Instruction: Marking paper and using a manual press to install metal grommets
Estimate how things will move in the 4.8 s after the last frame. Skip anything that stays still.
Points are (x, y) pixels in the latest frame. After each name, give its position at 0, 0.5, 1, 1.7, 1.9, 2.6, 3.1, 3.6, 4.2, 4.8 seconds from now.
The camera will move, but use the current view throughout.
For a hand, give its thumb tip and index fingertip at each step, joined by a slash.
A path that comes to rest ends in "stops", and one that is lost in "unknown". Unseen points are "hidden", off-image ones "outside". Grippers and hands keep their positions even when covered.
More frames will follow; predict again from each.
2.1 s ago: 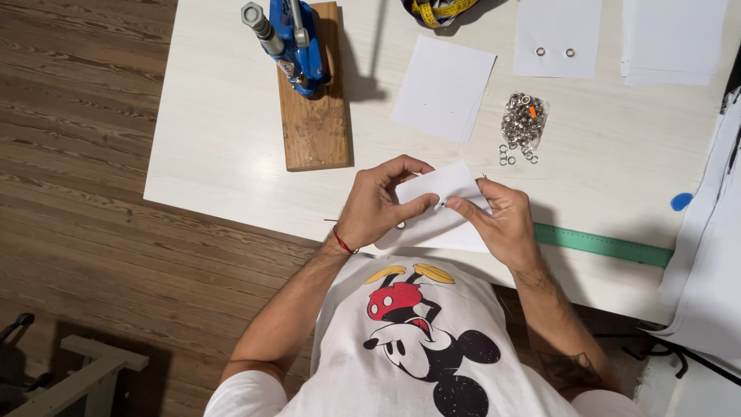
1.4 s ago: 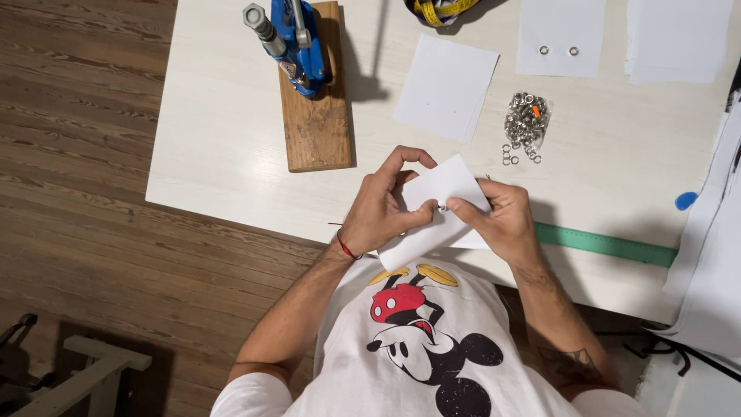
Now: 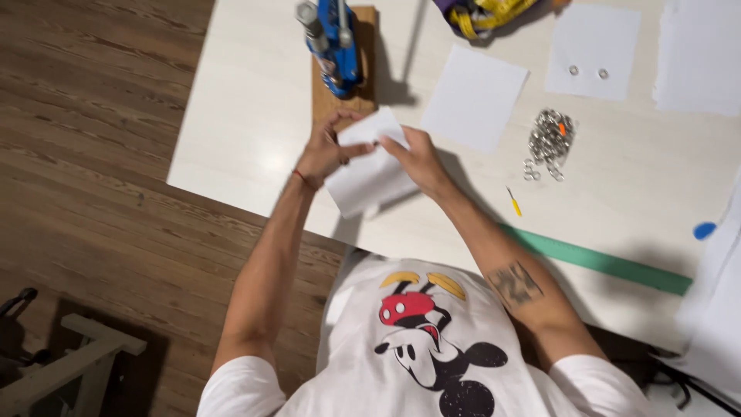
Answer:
white sheet with grommets: (370, 164) (329, 115) (331, 113) (339, 112) (343, 116) (350, 113) stops
small metal washer ring: (536, 176) (536, 176) (536, 176) (536, 176) (536, 176) (536, 176) (536, 176) (536, 176) (473, 152) (375, 114)
left hand: (375, 148)/(364, 115) (329, 84)/(314, 59) (329, 82)/(312, 58) (331, 79)/(324, 67) (332, 83)/(330, 77) (341, 87)/(328, 87) (336, 78)/(325, 81) (333, 77)/(324, 83) (336, 77)/(330, 82) (336, 83)/(327, 84)
right hand: (379, 136)/(380, 137) (341, 82)/(344, 76) (345, 83)/(359, 94) (333, 73)/(360, 58) (333, 77)/(357, 49) (376, 86)/(391, 68) (536, 182)/(543, 173) (534, 179)/(540, 175) (512, 151)/(515, 147) (385, 110)/(379, 116)

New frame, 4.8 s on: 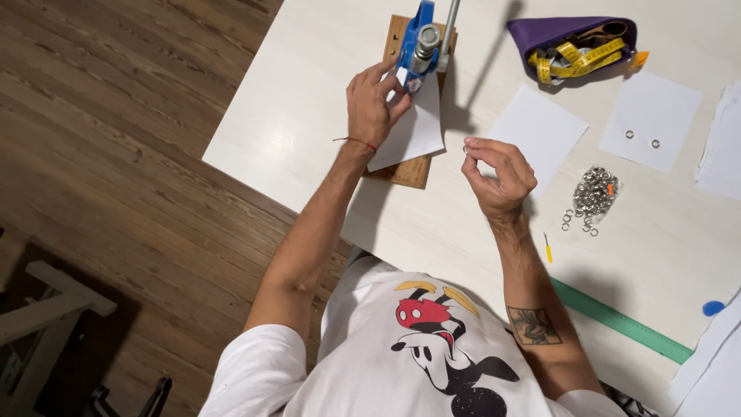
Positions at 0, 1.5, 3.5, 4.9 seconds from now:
metal lever of the blue grommet press: (450, 25) (450, 25) hidden (438, 105)
left hand: (409, 98)/(400, 98) (408, 96)/(403, 96) (419, 99)/(408, 88) outside/(438, 17)
right hand: (475, 146)/(471, 151) (414, 91)/(422, 88) unknown

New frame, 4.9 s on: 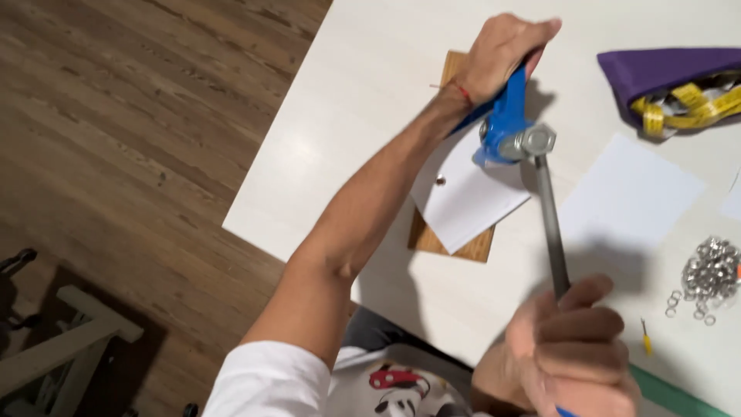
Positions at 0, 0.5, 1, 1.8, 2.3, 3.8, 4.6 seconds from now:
white sheet with grommets: (469, 195) (469, 195) (469, 195) (555, 312) (536, 327) outside outside
plain folded white sheet: (625, 208) (625, 208) (625, 208) (625, 208) (625, 208) (625, 208) (617, 224)
yellow-handled seam ripper: (646, 338) (646, 338) (646, 338) (646, 338) (646, 338) (646, 338) (660, 329)
metal lever of the blue grommet press: (551, 226) (553, 242) (602, 72) (562, 76) stops
left hand: (553, 18)/(522, 71) (546, 17)/(522, 66) (458, 87)/(444, 120) (521, 323)/(531, 310) (508, 382)/(511, 352) (606, 217)/(610, 159) (572, 250)/(569, 201)
right hand: (599, 341)/(563, 330) outside/(553, 383) outside (577, 308)/(580, 297) (546, 368)/(537, 348) outside (677, 346)/(684, 348)

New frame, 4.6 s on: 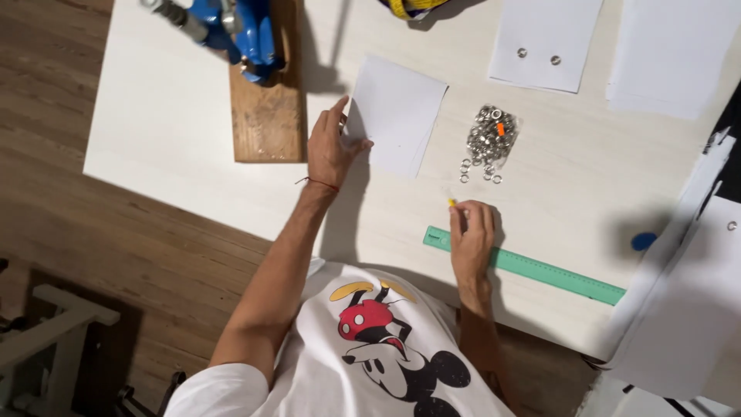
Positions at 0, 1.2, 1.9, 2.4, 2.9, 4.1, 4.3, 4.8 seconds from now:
plain folded white sheet: (395, 115) (391, 150) (390, 156) stops
yellow-handled seam ripper: (452, 202) (378, 180) (378, 184) (378, 184) (375, 188) (373, 187) (372, 188) (371, 194)
left hand: (370, 146)/(347, 100) (356, 186)/(348, 168) (357, 189)/(351, 182) (360, 189)/(352, 181) (366, 187)/(357, 178) (369, 190)/(358, 174) stops
right hand: (450, 209)/(455, 209) (375, 184)/(376, 179) (376, 183)/(374, 179) (377, 183)/(374, 179) (374, 185)/(371, 181) (375, 186)/(372, 182) (374, 187)/(371, 182) (372, 197)/(376, 194)

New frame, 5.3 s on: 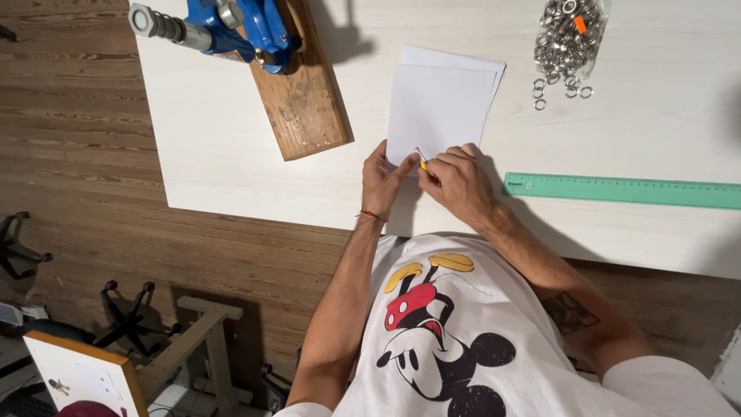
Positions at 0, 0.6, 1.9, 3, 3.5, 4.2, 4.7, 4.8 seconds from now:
yellow-handled seam ripper: (423, 163) (420, 162) (432, 149) (424, 143) (423, 144) (429, 142) stops
left hand: (417, 159)/(408, 149) (421, 152)/(412, 142) (415, 152)/(406, 142) (406, 148)/(408, 149) (405, 149)/(407, 151) (402, 149)/(403, 149) (395, 148)/(394, 147) (395, 148)/(394, 148)
right hand: (424, 167)/(438, 181) (418, 166)/(434, 183) (429, 152)/(433, 154) (427, 140)/(423, 140) (425, 141)/(421, 140) (429, 141)/(430, 141) (432, 145)/(435, 144) (432, 145)/(436, 145)

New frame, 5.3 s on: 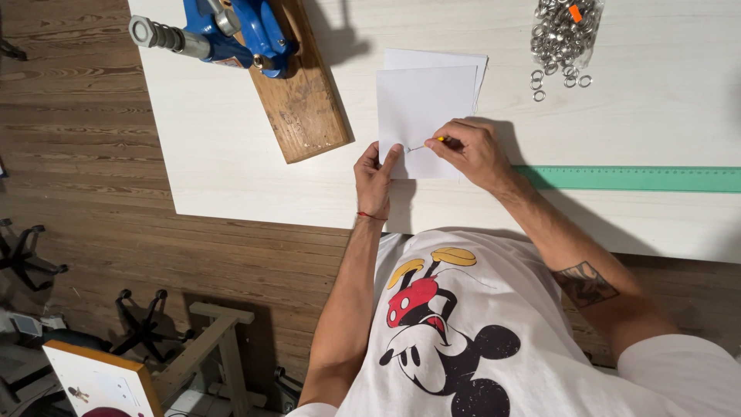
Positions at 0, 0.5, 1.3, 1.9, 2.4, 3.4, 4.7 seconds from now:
yellow-handled seam ripper: (431, 142) (430, 146) (422, 151) (418, 151) (425, 145) (453, 164) (450, 162)
left hand: (398, 144)/(396, 143) (396, 143)/(394, 143) (414, 156)/(393, 136) (417, 156)/(395, 134) (424, 159)/(405, 145) (430, 160)/(408, 153) (427, 166)/(394, 154)
right hand: (428, 142)/(432, 143) (430, 143)/(434, 147) (429, 147)/(428, 152) (422, 148)/(423, 149) (429, 143)/(435, 153) (446, 166)/(454, 161) (445, 166)/(452, 165)

